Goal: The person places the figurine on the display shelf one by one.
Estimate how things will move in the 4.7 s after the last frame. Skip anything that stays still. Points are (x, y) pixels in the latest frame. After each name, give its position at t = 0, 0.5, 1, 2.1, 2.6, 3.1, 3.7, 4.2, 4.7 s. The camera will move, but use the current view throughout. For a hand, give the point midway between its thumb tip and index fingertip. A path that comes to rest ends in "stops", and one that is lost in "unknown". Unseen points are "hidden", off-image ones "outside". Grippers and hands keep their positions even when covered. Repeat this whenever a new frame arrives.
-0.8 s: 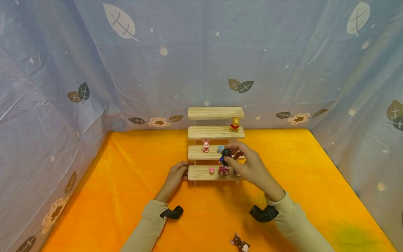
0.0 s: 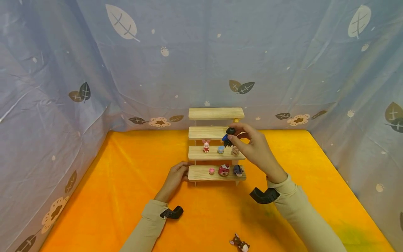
figurine with black hair and blue shirt: (229, 137) (230, 131) (229, 123) (220, 122) (220, 125) stops
right hand: (231, 132) (234, 126) (233, 116) (220, 117) (219, 121) (220, 123) stops

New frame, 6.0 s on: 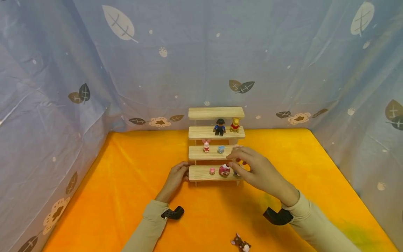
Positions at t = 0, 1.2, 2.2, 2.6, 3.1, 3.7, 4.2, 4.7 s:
brown mouse figurine: (241, 243) (241, 243) (241, 244) (241, 244) (240, 236) (236, 231) (235, 226) (237, 216)
right hand: (231, 165) (235, 236) (240, 247) (238, 249) (237, 241) (233, 236) (232, 230) (232, 217)

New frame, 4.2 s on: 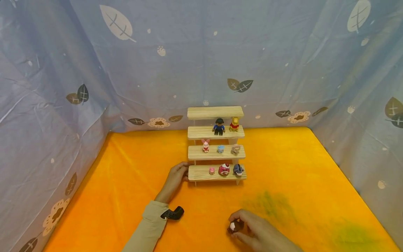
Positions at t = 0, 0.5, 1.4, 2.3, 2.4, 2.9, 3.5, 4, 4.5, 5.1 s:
brown mouse figurine: (236, 226) (237, 216) (240, 209) (237, 204) (236, 205) (228, 206) (223, 198) (221, 190) (221, 180) (217, 170)
right hand: (232, 230) (232, 217) (241, 203) (239, 204) (238, 204) (232, 204) (225, 196) (224, 189) (223, 178) (220, 169)

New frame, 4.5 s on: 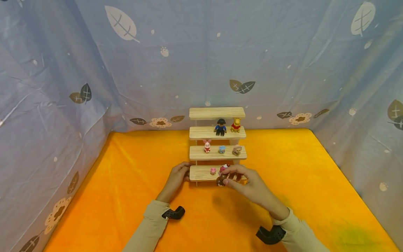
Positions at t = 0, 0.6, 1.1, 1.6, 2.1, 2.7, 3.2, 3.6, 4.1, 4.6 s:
brown mouse figurine: (222, 180) (219, 170) (218, 161) (214, 150) (211, 139) (209, 125) (205, 117) (202, 119) (201, 125) (201, 126)
right hand: (224, 179) (222, 169) (222, 161) (217, 147) (214, 136) (211, 120) (206, 111) (202, 114) (201, 122) (201, 124)

